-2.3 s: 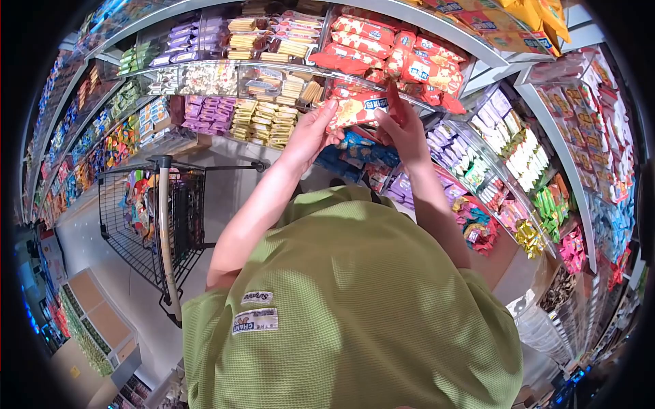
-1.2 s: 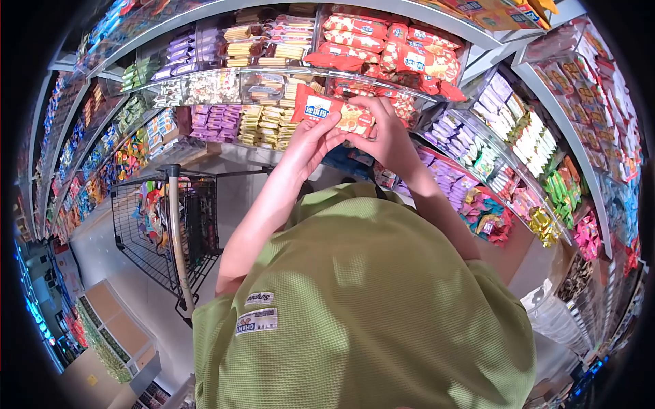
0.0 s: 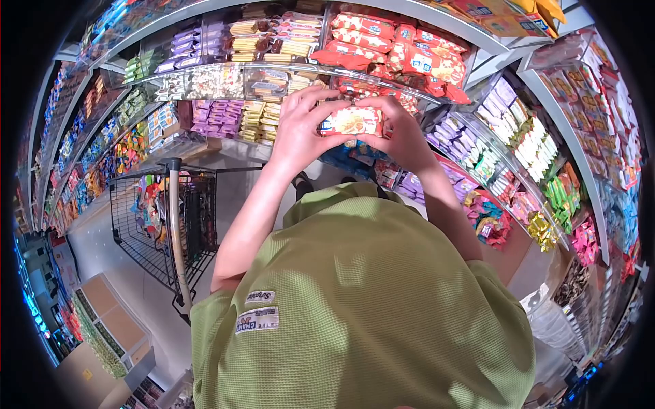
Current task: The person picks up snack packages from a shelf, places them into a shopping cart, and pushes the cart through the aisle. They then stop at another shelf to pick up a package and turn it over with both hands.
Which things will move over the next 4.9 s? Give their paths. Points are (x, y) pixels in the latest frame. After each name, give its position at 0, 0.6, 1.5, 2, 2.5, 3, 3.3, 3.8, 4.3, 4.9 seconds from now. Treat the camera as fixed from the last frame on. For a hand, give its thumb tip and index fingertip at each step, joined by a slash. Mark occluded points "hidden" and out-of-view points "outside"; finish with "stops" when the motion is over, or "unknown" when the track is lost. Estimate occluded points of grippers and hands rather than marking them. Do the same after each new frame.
red snack package: (350, 121) (352, 121) (358, 109) (364, 108) (363, 105) (368, 103) (373, 100) (364, 102) (360, 102) (353, 109)
left hand: (345, 135)/(345, 104) (347, 136)/(347, 105) (330, 117)/(326, 95) (324, 105)/(329, 100) (332, 115)/(335, 101) (328, 110)/(332, 98) (329, 107)/(332, 98) (325, 99)/(329, 98) (321, 101)/(318, 95) (330, 124)/(329, 95)
right hand: (361, 138)/(362, 105) (361, 137)/(362, 103) (377, 130)/(381, 96) (384, 129)/(389, 95) (383, 127)/(385, 95) (390, 126)/(393, 90) (401, 112)/(406, 85) (404, 96)/(404, 93) (405, 92)/(401, 97) (397, 96)/(392, 98)

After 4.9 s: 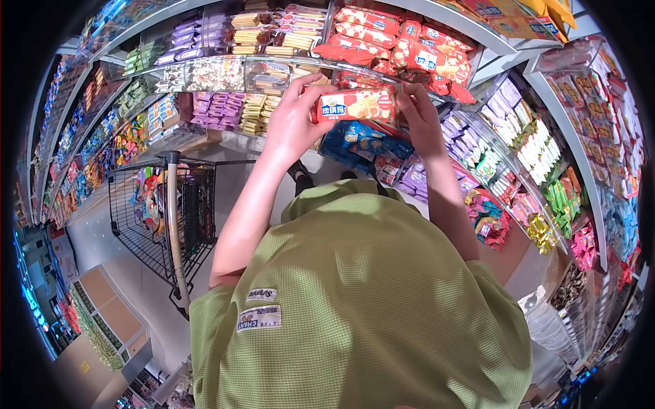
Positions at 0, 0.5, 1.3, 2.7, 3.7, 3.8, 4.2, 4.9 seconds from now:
red snack package: (355, 105) (356, 108) (353, 113) (316, 119) (337, 102) (337, 101) (340, 100) (335, 104)
left hand: (331, 119)/(331, 90) (345, 125)/(342, 89) (349, 129)/(343, 99) (343, 92)/(345, 73) (298, 81)/(314, 98) (298, 80)/(314, 99) (299, 78)/(318, 101) (291, 82)/(310, 104)
right hand: (401, 93)/(395, 95) (389, 98)/(388, 101) (388, 100)/(387, 107) (344, 109)/(348, 112) (384, 92)/(377, 91) (384, 92)/(378, 91) (388, 93)/(382, 92) (380, 94)/(378, 99)

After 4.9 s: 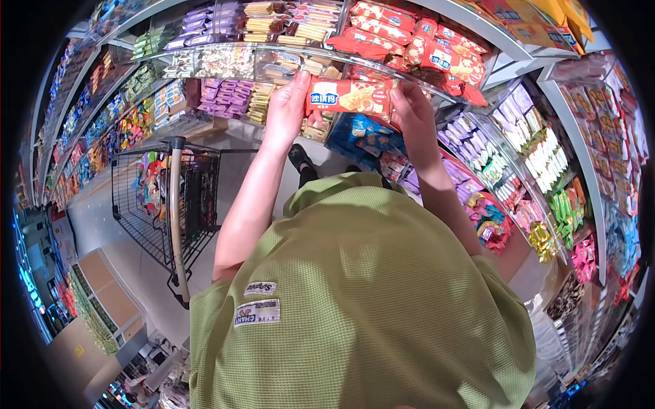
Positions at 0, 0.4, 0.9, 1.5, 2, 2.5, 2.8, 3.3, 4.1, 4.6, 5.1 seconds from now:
red snack package: (347, 97) (340, 99) (336, 106) (330, 110) (312, 114) (298, 143) (298, 144) (318, 130) (331, 143) (325, 121) (330, 120)
red snack package: (450, 63) (450, 63) (450, 63) (450, 63) (450, 63) (447, 59) (447, 53) (381, 93) (353, 114) (346, 98) (353, 94)
left hand: (304, 72)/(322, 95) (300, 79)/(313, 85) (342, 123)/(337, 88) (326, 125)/(321, 92) (330, 124)/(317, 111) (289, 113)/(295, 111) (299, 123)/(292, 112) (319, 107)/(335, 107) (356, 121)/(355, 118) (326, 87)/(339, 92) (320, 78)/(342, 92)
right hand: (393, 90)/(391, 95) (387, 92)/(385, 98) (371, 98)/(370, 101) (371, 97)/(371, 101) (399, 90)/(394, 91) (438, 65)/(450, 45) (442, 65)/(454, 45) (374, 104)/(380, 70) (351, 132)/(350, 94) (383, 89)/(387, 74) (387, 87)/(379, 89)

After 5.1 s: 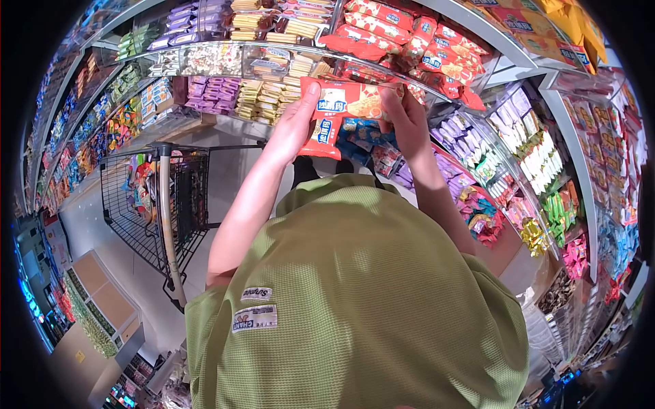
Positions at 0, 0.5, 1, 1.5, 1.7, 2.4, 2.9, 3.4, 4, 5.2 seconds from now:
red snack package: (323, 127) (328, 130) (326, 131) (320, 133) (316, 134) (294, 140) (280, 147) (289, 137) (291, 122) (321, 135)
red snack package: (348, 100) (355, 104) (356, 105) (349, 107) (346, 109) (315, 114) (295, 119) (309, 105) (307, 88) (347, 110)
left hand: (312, 83)/(336, 96) (319, 88)/(342, 99) (319, 91)/(341, 101) (314, 93)/(336, 102) (309, 96)/(332, 104) (282, 105)/(307, 108) (264, 112)/(293, 115) (278, 102)/(303, 108) (276, 86)/(302, 92) (328, 102)/(337, 107)
right hand: (384, 93)/(375, 94) (406, 88)/(388, 102) (413, 89)/(384, 93) (409, 87)/(378, 92) (403, 90)/(373, 94) (382, 85)/(350, 99) (360, 88)/(335, 96) (377, 84)/(355, 84) (349, 76)/(341, 67) (387, 95)/(375, 92)

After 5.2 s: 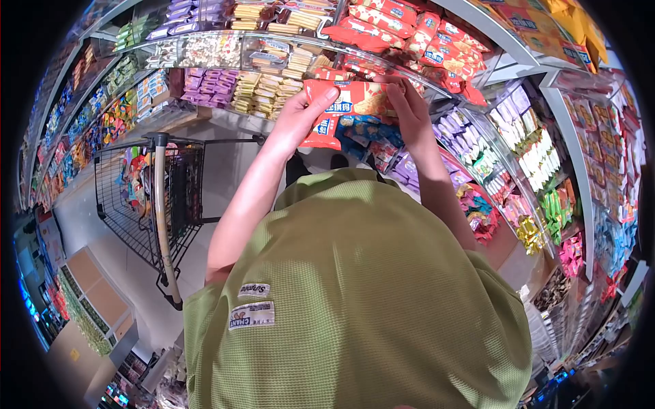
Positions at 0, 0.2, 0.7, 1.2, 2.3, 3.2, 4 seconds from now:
red snack package: (323, 125) (326, 125) (326, 127) (323, 125) (321, 117) (305, 125) (288, 131)
red snack package: (352, 98) (356, 99) (353, 103) (349, 101) (345, 94) (328, 101) (307, 104)
left hand: (332, 91)/(339, 97) (341, 95)/(343, 97) (340, 99)/(343, 99) (338, 96)/(341, 98) (333, 87)/(338, 92) (313, 95)/(320, 99) (293, 99)/(302, 105)
right hand: (391, 86)/(379, 82) (395, 88)/(383, 84) (390, 91)/(381, 88) (383, 90)/(376, 89) (376, 84)/(369, 81) (356, 89)/(350, 89) (334, 89)/(329, 90)

